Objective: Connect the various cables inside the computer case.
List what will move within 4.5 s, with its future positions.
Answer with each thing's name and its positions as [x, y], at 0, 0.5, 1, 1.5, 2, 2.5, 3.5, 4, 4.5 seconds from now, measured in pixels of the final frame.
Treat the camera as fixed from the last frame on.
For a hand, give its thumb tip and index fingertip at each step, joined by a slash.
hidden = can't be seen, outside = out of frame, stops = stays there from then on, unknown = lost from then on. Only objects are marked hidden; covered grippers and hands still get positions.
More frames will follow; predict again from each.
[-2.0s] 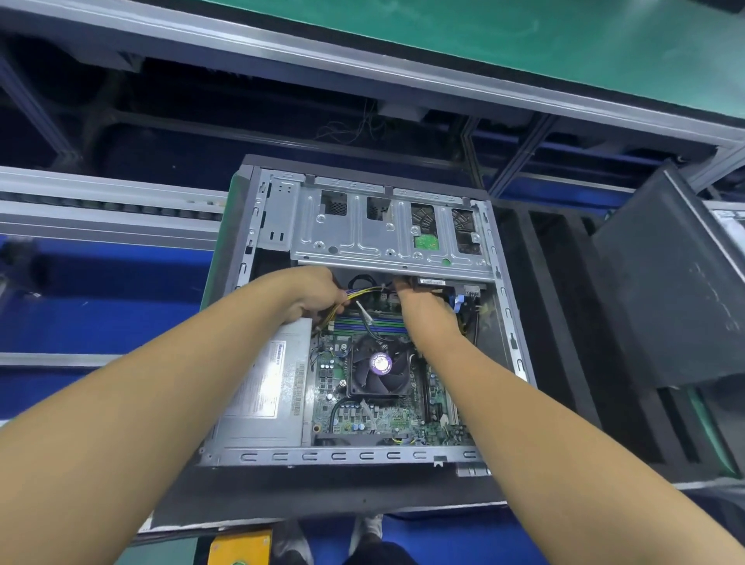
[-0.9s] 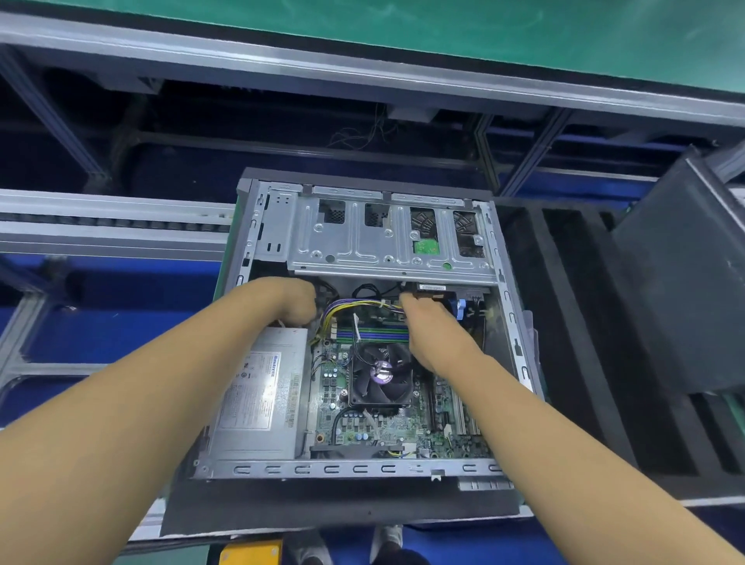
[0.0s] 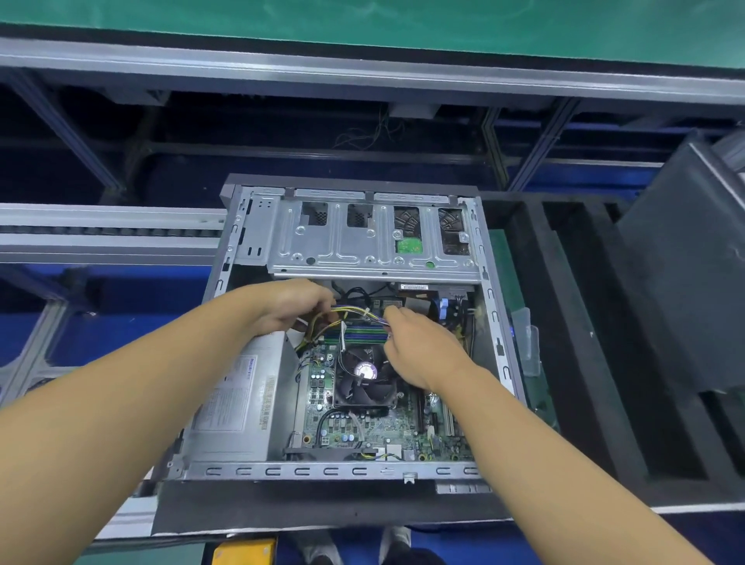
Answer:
multicolored power cable bundle: [355, 311] [365, 334] [353, 328] [356, 319] [370, 331] [332, 292] [323, 268] [330, 288] [328, 279]
yellow and black power cable: [312, 339] [336, 300] [341, 307] [326, 300] [342, 315] [352, 356] [356, 318] [363, 310] [362, 303]
left hand: [326, 311]/[334, 317] [366, 310]/[333, 350] [329, 354]/[328, 351] [332, 337]/[332, 323] [347, 344]/[336, 340] [315, 304]/[315, 317] [328, 277]/[315, 299] [336, 295]/[316, 310] [332, 287]/[321, 299]
right hand: [389, 332]/[387, 329] [370, 341]/[367, 328] [373, 337]/[361, 318] [372, 328]/[364, 320] [341, 324]/[335, 297] [391, 313]/[382, 327] [387, 307]/[387, 303] [378, 312]/[379, 311] [388, 296]/[387, 291]

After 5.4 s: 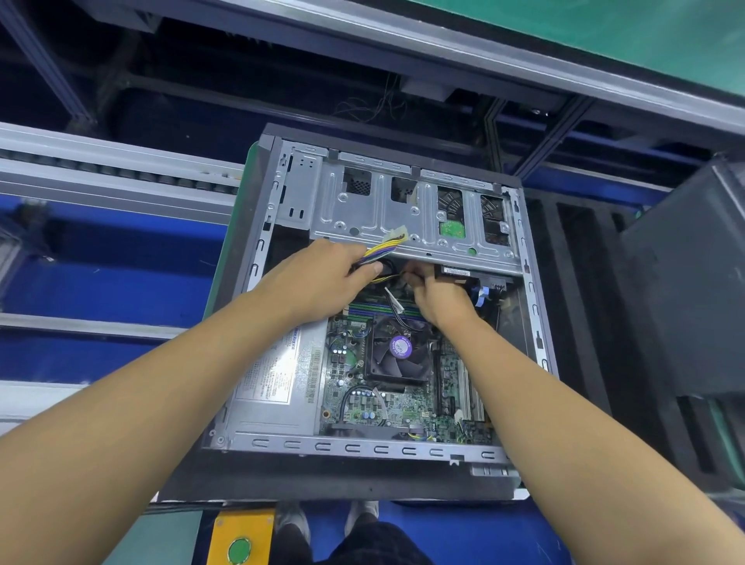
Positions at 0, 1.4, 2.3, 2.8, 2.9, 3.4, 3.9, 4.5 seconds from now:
multicolored power cable bundle: [372, 253] [372, 253] [410, 271] [416, 301] [416, 297] [420, 283] [368, 259] [366, 263]
left hand: [380, 262]/[357, 280] [379, 263]/[360, 276] [401, 274]/[395, 280] [410, 290]/[403, 300] [409, 297]/[404, 299] [416, 319]/[405, 303] [397, 386]/[397, 331] [396, 387]/[400, 322]
right hand: [415, 281]/[410, 267] [413, 282]/[410, 275] [448, 296]/[429, 265] [431, 307]/[426, 292] [431, 305]/[424, 287] [441, 303]/[431, 294] [439, 299]/[426, 277] [439, 299]/[436, 307]

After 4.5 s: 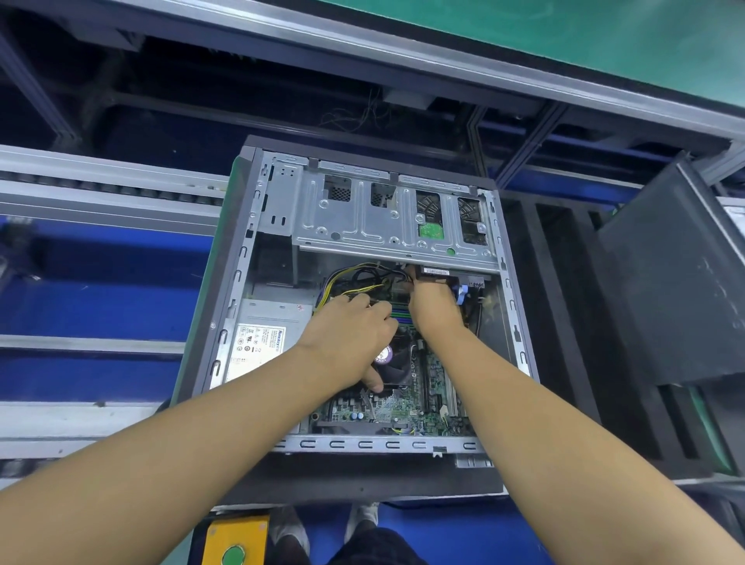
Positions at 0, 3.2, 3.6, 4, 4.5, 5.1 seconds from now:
left hand: [381, 386]/[384, 323] [382, 385]/[384, 321] [380, 387]/[386, 321] [372, 365]/[378, 304] [380, 327]/[383, 311] [354, 280]/[373, 285]
right hand: [423, 299]/[420, 308] [411, 286]/[424, 301] [414, 295]/[418, 299] [426, 307]/[422, 309] [413, 322]/[397, 312] [438, 325]/[414, 312]

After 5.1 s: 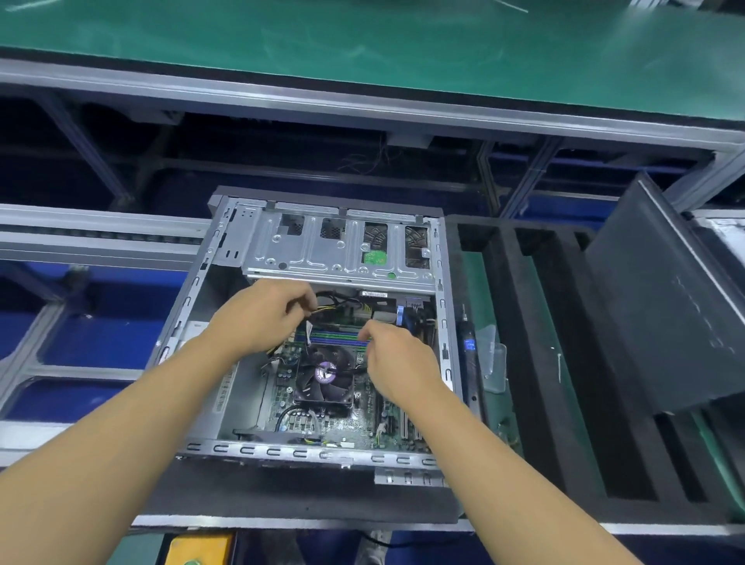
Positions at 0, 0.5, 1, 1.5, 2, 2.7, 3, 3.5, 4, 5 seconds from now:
thin fan wire with white connector: hidden hidden [347, 452] [348, 412] [337, 396] [341, 408] [341, 404] [347, 415] [345, 431] [335, 418]
left hand: [297, 304]/[315, 308] [292, 315]/[304, 330] [328, 388]/[339, 394] [338, 362]/[350, 367] [334, 363]/[336, 374] [332, 406]/[331, 418] [333, 410]/[331, 421] [332, 416]/[325, 429] [329, 430]/[321, 440] [324, 434]/[324, 433]
right hand: [380, 345]/[360, 333] [388, 370]/[361, 383] [396, 424]/[367, 441] [373, 407]/[364, 411] [360, 369]/[349, 374] [364, 399]/[357, 396] [360, 392]/[354, 394] [376, 411]/[359, 413] [373, 422]/[358, 426] [363, 408]/[348, 404]

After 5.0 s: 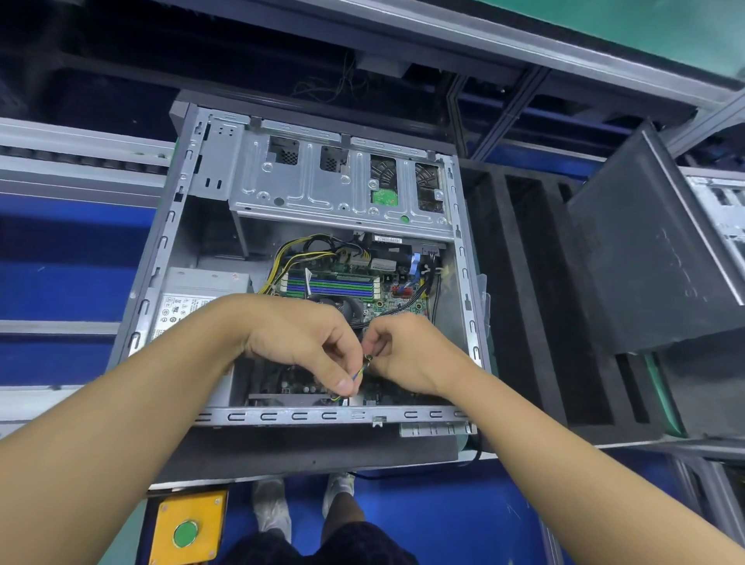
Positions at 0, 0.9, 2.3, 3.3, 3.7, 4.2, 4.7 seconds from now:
thin fan wire with white connector: [356, 374] [350, 384] [343, 347] [348, 348] [350, 343] [360, 358] [345, 368]
left hand: [353, 393]/[356, 392] [342, 377]/[328, 394] [354, 336]/[354, 314] [354, 331]/[357, 330] [344, 321]/[346, 327] [362, 339]/[357, 332] [342, 345]/[356, 344]
right hand: [377, 361]/[365, 358] [378, 375]/[370, 374] [363, 311]/[363, 308] [361, 313]/[360, 311] [363, 329]/[360, 310] [363, 330]/[363, 322] [361, 345]/[362, 333]

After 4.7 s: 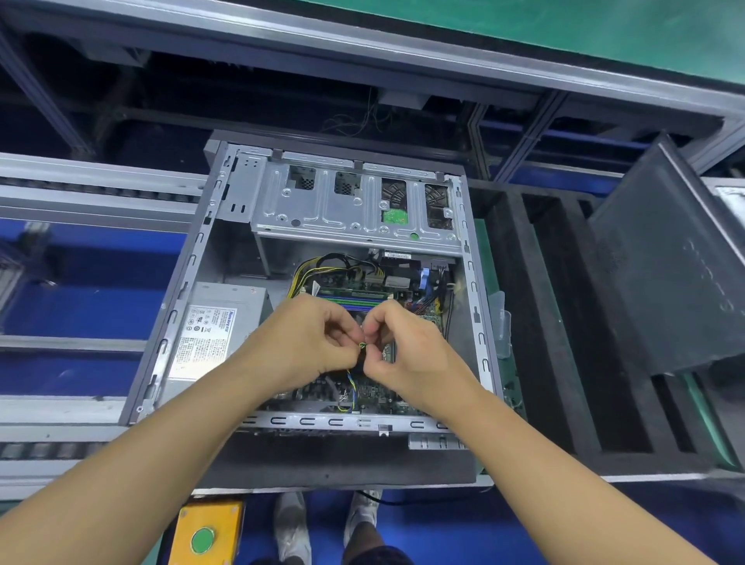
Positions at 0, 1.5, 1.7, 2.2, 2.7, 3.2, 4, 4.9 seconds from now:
thin fan wire with white connector: [352, 373] [360, 364] [352, 367] [347, 372] [354, 379] [357, 392] [359, 394] [362, 381]
left hand: [350, 350]/[362, 349] [363, 342]/[363, 337] [360, 343]/[362, 335] [355, 349]/[360, 345] [358, 354]/[364, 351] [348, 364]/[347, 368] [354, 362]/[353, 359] [355, 354]/[354, 347]
right hand: [369, 351]/[368, 338] [373, 329]/[370, 326] [378, 329]/[369, 328] [363, 350]/[366, 336] [372, 356]/[369, 338] [372, 376]/[364, 349] [379, 374]/[367, 347] [375, 359]/[386, 340]

